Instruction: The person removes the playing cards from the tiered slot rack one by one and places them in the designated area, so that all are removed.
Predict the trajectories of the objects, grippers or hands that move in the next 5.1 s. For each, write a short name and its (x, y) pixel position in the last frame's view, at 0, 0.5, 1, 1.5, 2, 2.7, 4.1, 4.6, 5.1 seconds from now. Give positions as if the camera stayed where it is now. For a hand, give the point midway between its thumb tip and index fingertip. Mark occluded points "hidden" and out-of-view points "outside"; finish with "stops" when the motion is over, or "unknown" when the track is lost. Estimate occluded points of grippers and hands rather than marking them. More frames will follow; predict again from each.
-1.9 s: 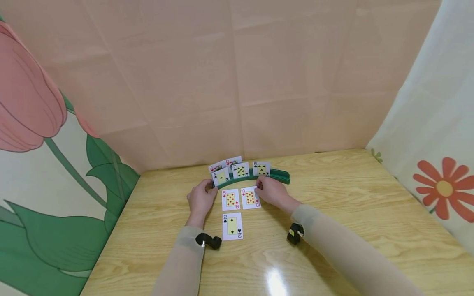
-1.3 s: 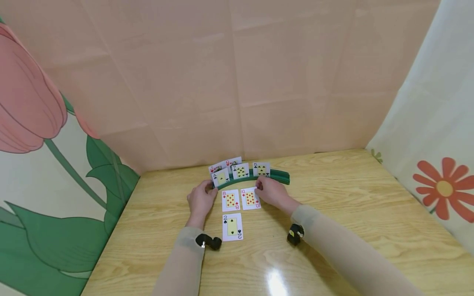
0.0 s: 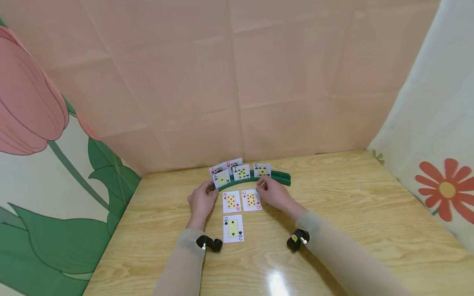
five of spades playing card: (262, 171) (262, 171) (262, 171) (262, 171) (262, 171) (263, 172) (265, 171) (264, 177) (262, 189)
right hand: (266, 187) (272, 180) (280, 169) (281, 167) (280, 165) (279, 167) (281, 168) (280, 175) (279, 184)

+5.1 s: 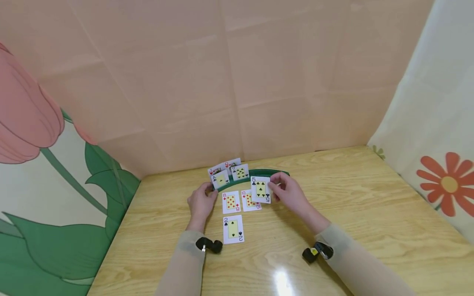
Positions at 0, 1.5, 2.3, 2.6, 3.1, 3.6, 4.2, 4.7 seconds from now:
five of spades playing card: (261, 189) (255, 223) (255, 225) stops
right hand: (278, 183) (268, 211) (270, 214) (270, 215) (270, 216) (270, 216) (270, 217) (269, 213)

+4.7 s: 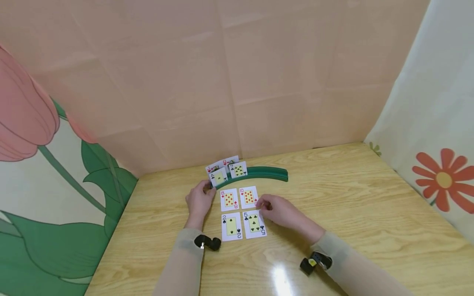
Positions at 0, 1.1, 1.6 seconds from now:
right hand: (267, 210) (262, 176) (260, 169)

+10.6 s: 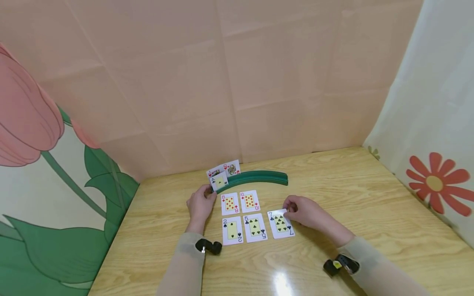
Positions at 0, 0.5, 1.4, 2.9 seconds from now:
right hand: (293, 214) (293, 213) (288, 202) (259, 173)

